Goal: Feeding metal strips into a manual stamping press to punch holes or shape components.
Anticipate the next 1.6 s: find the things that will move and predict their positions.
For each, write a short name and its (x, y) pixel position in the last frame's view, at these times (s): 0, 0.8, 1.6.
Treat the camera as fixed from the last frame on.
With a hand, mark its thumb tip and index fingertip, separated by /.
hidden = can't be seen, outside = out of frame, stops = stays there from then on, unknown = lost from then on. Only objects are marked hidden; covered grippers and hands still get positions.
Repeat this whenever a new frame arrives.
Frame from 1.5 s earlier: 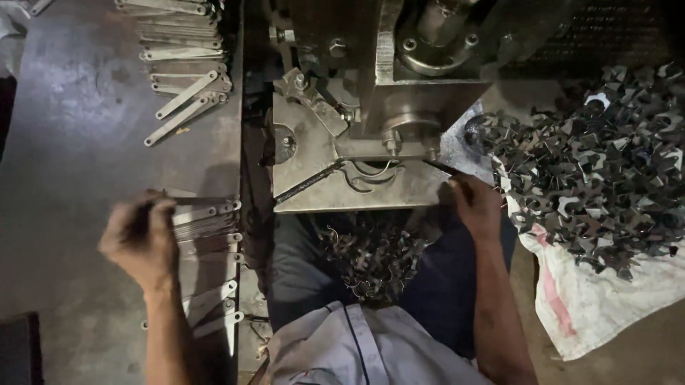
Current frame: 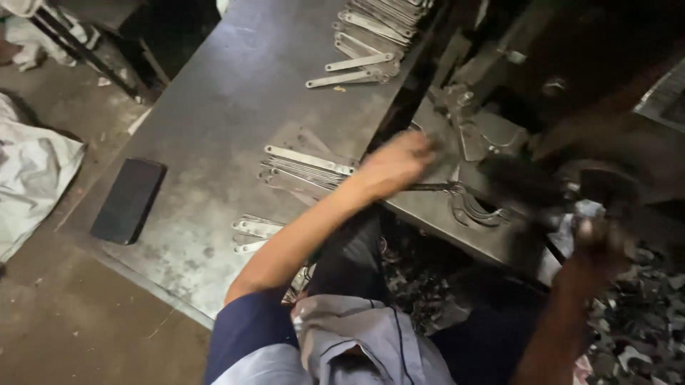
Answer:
flat metal strip with end holes: hidden (312, 134) (505, 146)
left hand: (416, 166)/(432, 151) (303, 131)/(310, 122) (494, 152)/(501, 144)
right hand: (580, 231)/(574, 234) (525, 244)/(531, 238) (565, 197)/(609, 196)

